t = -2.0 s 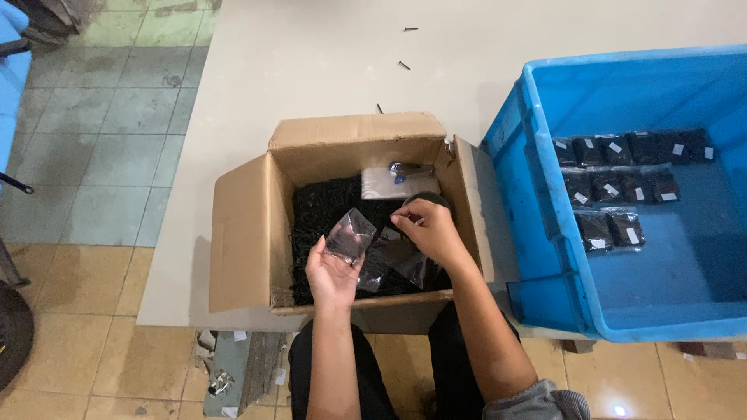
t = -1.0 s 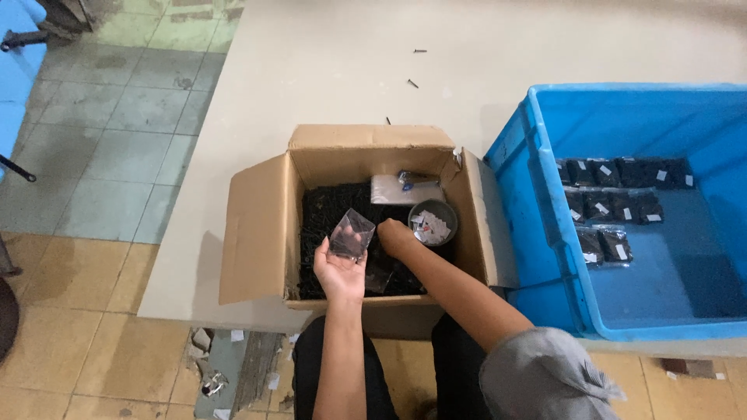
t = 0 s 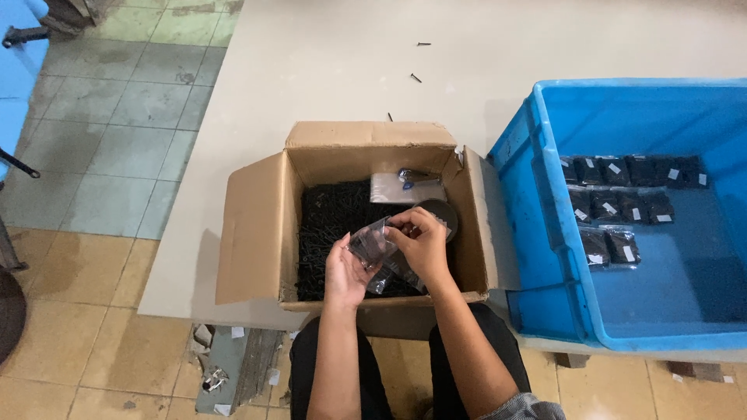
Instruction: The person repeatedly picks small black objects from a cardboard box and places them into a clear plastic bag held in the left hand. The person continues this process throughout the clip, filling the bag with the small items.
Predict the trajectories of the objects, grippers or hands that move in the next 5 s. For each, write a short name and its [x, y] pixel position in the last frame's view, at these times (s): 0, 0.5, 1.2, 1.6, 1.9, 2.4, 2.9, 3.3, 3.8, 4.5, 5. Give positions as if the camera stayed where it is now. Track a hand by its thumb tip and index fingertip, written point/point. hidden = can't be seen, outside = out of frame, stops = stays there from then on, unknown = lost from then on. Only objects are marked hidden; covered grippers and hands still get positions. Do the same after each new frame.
small clear plastic bag of black screws: [372, 243] [374, 242] [355, 234] [333, 236] [334, 237] [332, 237] [341, 236] [370, 241] [379, 249] [383, 248] [381, 243]
pinch of black screws: hidden hidden hidden hidden hidden hidden hidden [412, 225] [414, 241] [406, 239] hidden
left hand: [347, 233]/[368, 229] [348, 233]/[367, 230] [327, 232]/[339, 226] [306, 241]/[318, 237] [307, 240]/[320, 238] [306, 239]/[320, 240] [315, 238]/[328, 235] [339, 230]/[360, 226] [353, 234]/[368, 230] [367, 234]/[372, 231] [357, 233]/[366, 228]
right hand: [384, 229]/[392, 220] [382, 242]/[385, 255] [381, 229]/[385, 234] [366, 227]/[378, 223] [375, 232]/[382, 231] [364, 231]/[377, 234] [365, 209]/[369, 210] [412, 222]/[414, 222] [400, 250]/[406, 250] [397, 242]/[399, 243] [400, 236]/[396, 234]

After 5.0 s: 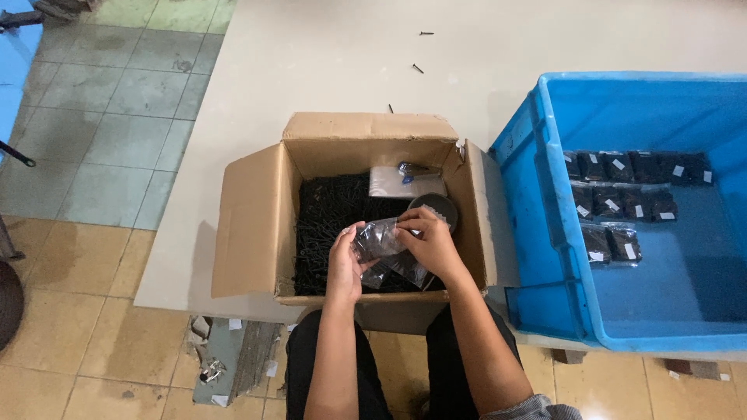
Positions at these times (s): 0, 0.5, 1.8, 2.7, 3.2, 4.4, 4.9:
small clear plastic bag of black screws: [378, 238] [361, 227] [322, 229] [341, 227] [369, 238] [377, 246] [332, 229]
pinch of black screws: hidden hidden hidden [382, 203] [393, 228] hidden hidden
left hand: [354, 227]/[363, 222] [337, 223]/[343, 216] [300, 235]/[307, 233] [319, 229]/[327, 226] [342, 229]/[358, 224] [355, 232]/[365, 227] [309, 234]/[316, 228]
right hand: [398, 231]/[393, 229] [400, 219]/[396, 214] [356, 226]/[356, 219] [377, 191]/[378, 191] [389, 229]/[393, 228] [387, 236]/[380, 247] [368, 206]/[369, 212]

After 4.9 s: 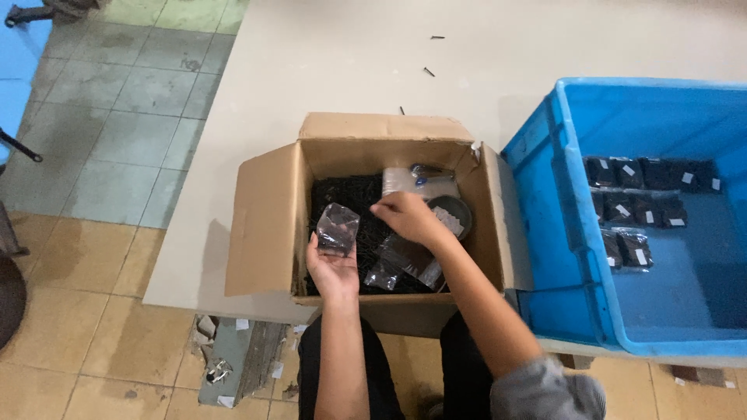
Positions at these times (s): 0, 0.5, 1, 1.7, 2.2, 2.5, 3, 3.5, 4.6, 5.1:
small clear plastic bag of black screws: [337, 229] [334, 234] [334, 235] [329, 237] [321, 241] [323, 240] [325, 240] [326, 240] [346, 238] [375, 251]
pinch of black screws: hidden hidden hidden hidden hidden hidden hidden hidden [385, 216] [415, 234]
left hand: [315, 234]/[322, 228] [315, 239]/[322, 236] [314, 240]/[321, 239] [311, 242]/[317, 241] [303, 248]/[311, 245] [304, 248]/[311, 245] [304, 246]/[313, 245] [306, 245]/[314, 244] [322, 238]/[332, 236] [345, 241]/[360, 236]
right hand: [374, 206]/[375, 213] [379, 226]/[381, 228] [374, 230]/[376, 230] [372, 230]/[374, 232] [374, 231]/[373, 230] [392, 215]/[393, 215] [382, 218]/[381, 217] [377, 217]/[373, 214] [385, 218]/[385, 216] [409, 240]/[416, 238]

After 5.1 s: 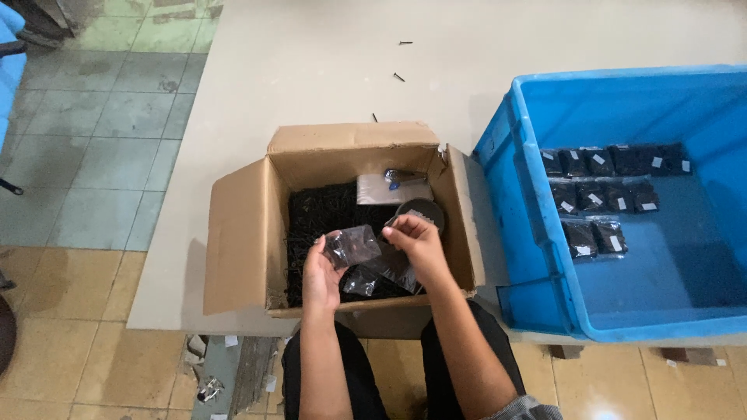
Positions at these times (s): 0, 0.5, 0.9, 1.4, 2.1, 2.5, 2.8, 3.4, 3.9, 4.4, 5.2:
small clear plastic bag of black screws: [353, 246] [373, 246] [368, 238] [362, 241] [306, 245] stops
left hand: [323, 238]/[338, 233] [349, 236]/[362, 230] [348, 226]/[357, 221] [343, 228]/[352, 226] [286, 253]/[295, 251] stops
right hand: [383, 232]/[390, 229] [379, 246]/[383, 246] [375, 235]/[384, 234] [369, 235]/[369, 231] [355, 237]/[353, 232] [352, 227]/[351, 225] [348, 233]/[344, 229] [351, 233]/[348, 239] [350, 241]/[348, 239] [365, 245]/[367, 249] [371, 242]/[373, 244]

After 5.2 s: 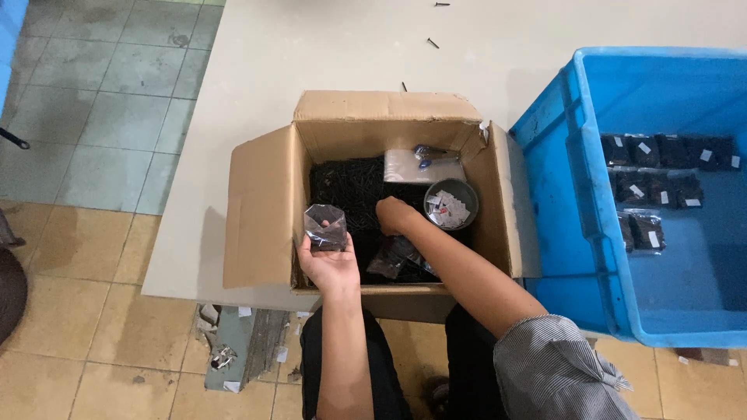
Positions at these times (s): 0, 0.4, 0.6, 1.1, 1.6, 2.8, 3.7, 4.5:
small clear plastic bag of black screws: [326, 228] [330, 227] [351, 219] [378, 227] [386, 231] [334, 221] [354, 221] [367, 229]
pinch of black screws: hidden hidden [387, 197] [401, 215] hidden hidden hidden hidden
left hand: [305, 235]/[314, 231] [309, 232]/[319, 230] [325, 222]/[337, 219] [351, 221]/[366, 213] [366, 222]/[376, 216] [315, 224]/[322, 226] [332, 221]/[340, 220] [342, 225]/[353, 224]
right hand: [389, 224]/[392, 226] [383, 229]/[387, 231] [388, 198]/[386, 196] [398, 224]/[399, 222] [401, 229]/[401, 226] [377, 219]/[383, 216] [417, 215]/[418, 211] [415, 220]/[416, 216]

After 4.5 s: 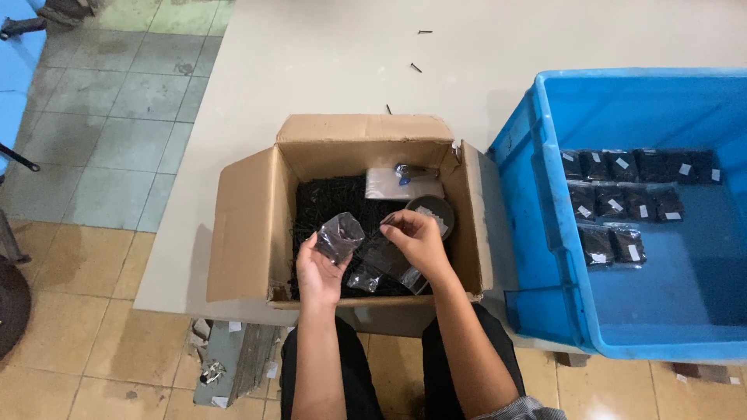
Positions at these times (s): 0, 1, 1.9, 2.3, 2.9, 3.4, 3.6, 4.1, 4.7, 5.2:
small clear plastic bag of black screws: [340, 237] [364, 254] [367, 239] [379, 244] [348, 225] [315, 231] stops
left hand: [314, 233]/[326, 233] [337, 232]/[368, 232] [336, 231]/[354, 223] [357, 237]/[369, 226] [318, 228]/[334, 219] [291, 243]/[301, 238] stops
right hand: [382, 227]/[382, 224] [391, 227]/[385, 219] [391, 228]/[395, 228] [389, 241]/[390, 235] [397, 204]/[382, 210] [364, 229]/[368, 224] [360, 229]/[365, 225] [356, 211]/[351, 209] [358, 224]/[359, 223] [358, 225]/[357, 221]

